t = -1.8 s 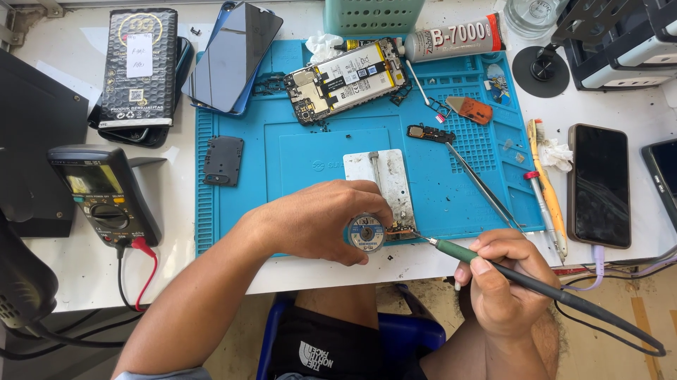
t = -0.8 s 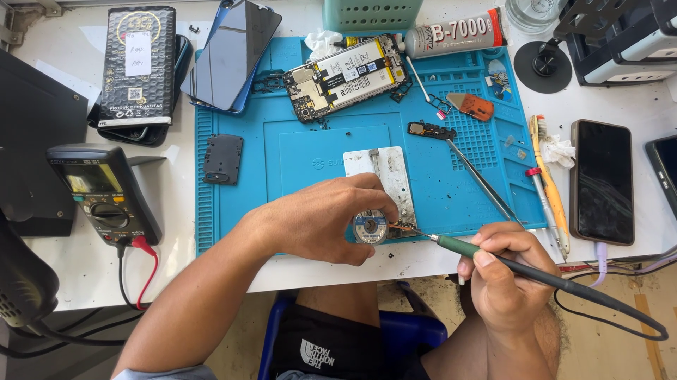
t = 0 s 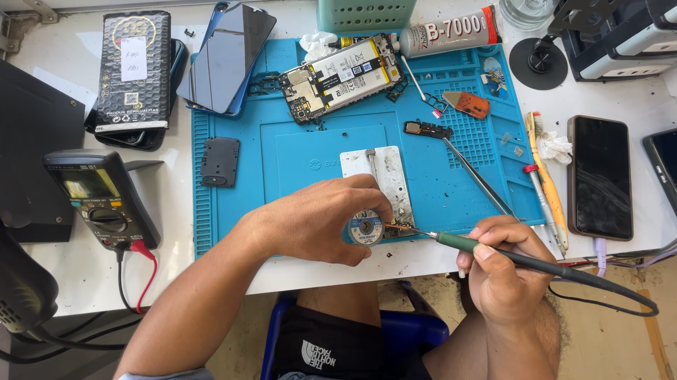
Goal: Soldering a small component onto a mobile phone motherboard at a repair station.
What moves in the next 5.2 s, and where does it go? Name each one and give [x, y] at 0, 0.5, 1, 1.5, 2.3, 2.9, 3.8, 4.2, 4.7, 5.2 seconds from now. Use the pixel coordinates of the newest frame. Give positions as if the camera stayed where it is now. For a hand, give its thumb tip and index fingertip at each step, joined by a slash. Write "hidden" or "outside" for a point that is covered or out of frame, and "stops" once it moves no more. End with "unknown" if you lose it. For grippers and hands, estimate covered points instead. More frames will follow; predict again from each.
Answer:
small spool of desoldering wick with blue and white label: [366, 227] [365, 224] [366, 222] [366, 222] [370, 216] stops
left hand: [367, 257]/[389, 225] [359, 248]/[388, 223] [360, 249]/[389, 223] [359, 251]/[391, 220] [372, 242]/[394, 207] [377, 241]/[396, 205] [375, 245]/[394, 210] [374, 247]/[392, 214] [376, 243]/[394, 209] [376, 242]/[393, 208]

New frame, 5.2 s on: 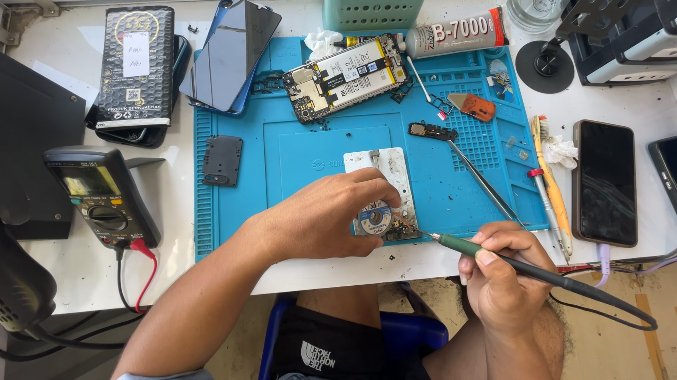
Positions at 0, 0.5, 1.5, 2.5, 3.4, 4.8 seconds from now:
small spool of desoldering wick with blue and white label: [374, 217] [373, 219] [373, 222] [374, 237] [377, 244] [377, 244]
left hand: [379, 245]/[397, 210] [377, 247]/[395, 214] [376, 249]/[394, 220] [376, 268]/[401, 235] [376, 277]/[400, 245] [377, 274]/[401, 244]

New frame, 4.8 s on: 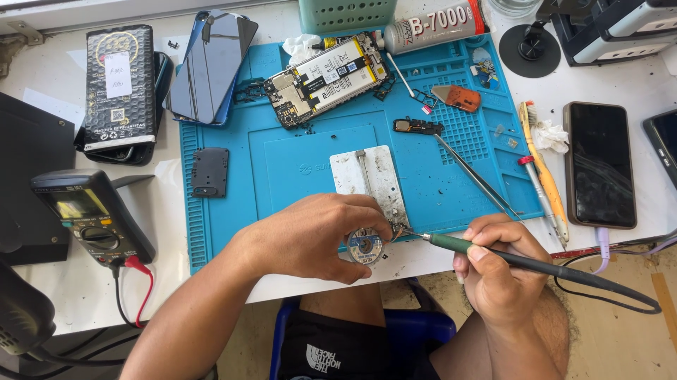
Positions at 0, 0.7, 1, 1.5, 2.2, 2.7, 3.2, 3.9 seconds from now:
small spool of desoldering wick with blue and white label: [365, 246] [365, 246] [362, 242] [361, 233] [360, 229] [362, 229] [362, 236] [362, 227]
left hand: [366, 276]/[389, 244] [366, 276]/[390, 242] [365, 272]/[388, 238] [365, 261]/[383, 228] [370, 260]/[381, 227] [371, 258]/[384, 225] [367, 266]/[384, 234] [371, 256]/[385, 222]

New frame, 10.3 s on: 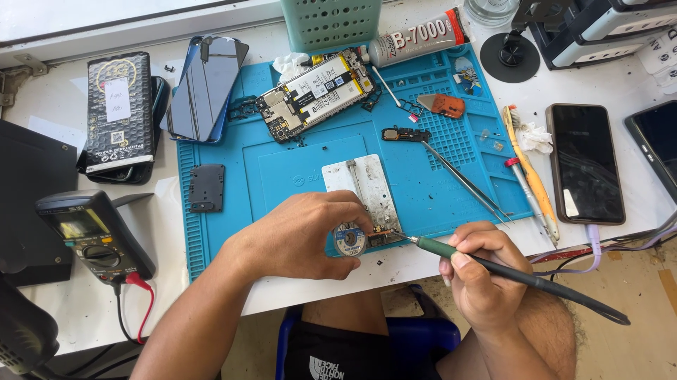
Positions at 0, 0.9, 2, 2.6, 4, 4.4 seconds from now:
green and black soldering iron: [484, 265] [477, 278] [473, 276] [474, 280] [469, 284] [487, 280]
right hand: [459, 255]/[462, 255] [453, 263]/[457, 263] [450, 264]/[453, 264] [452, 267]/[455, 264] [446, 270]/[450, 269] [465, 271]/[469, 266]

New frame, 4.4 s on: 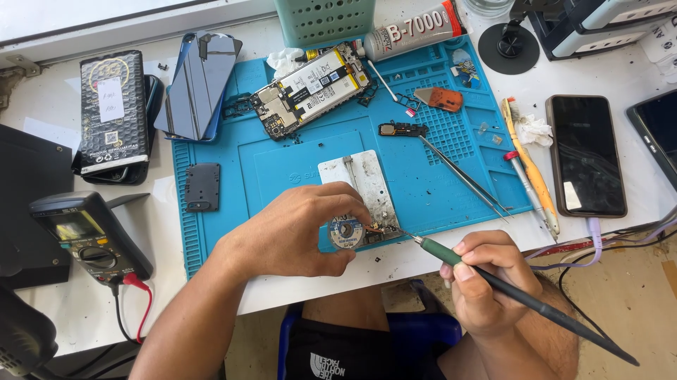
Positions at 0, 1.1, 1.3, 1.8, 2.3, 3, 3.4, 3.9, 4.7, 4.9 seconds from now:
green and black soldering iron: [484, 277] [469, 276] [467, 277] [468, 278] [468, 279] [470, 281] [471, 281] [468, 280] [470, 282] [479, 283]
small spool of desoldering wick with blue and white label: [346, 231] [347, 244] [347, 241] [351, 250] [353, 254] [351, 254] [351, 254] [350, 243] stops
left hand: [352, 259]/[372, 229] [350, 270]/[368, 246] [350, 267]/[369, 243] [356, 279]/[372, 251] [357, 283]/[375, 254] [355, 284]/[373, 255] [356, 285]/[374, 255] [353, 271]/[372, 243] [354, 280]/[373, 253] [354, 276]/[373, 247]
right hand: [463, 268]/[467, 263] [447, 262]/[449, 261] [446, 262]/[448, 262] [445, 263]/[449, 260] [445, 265]/[450, 262] [447, 268]/[451, 265] [447, 268]/[450, 265] [446, 266]/[448, 265] [449, 269]/[450, 267] [457, 272]/[460, 269]

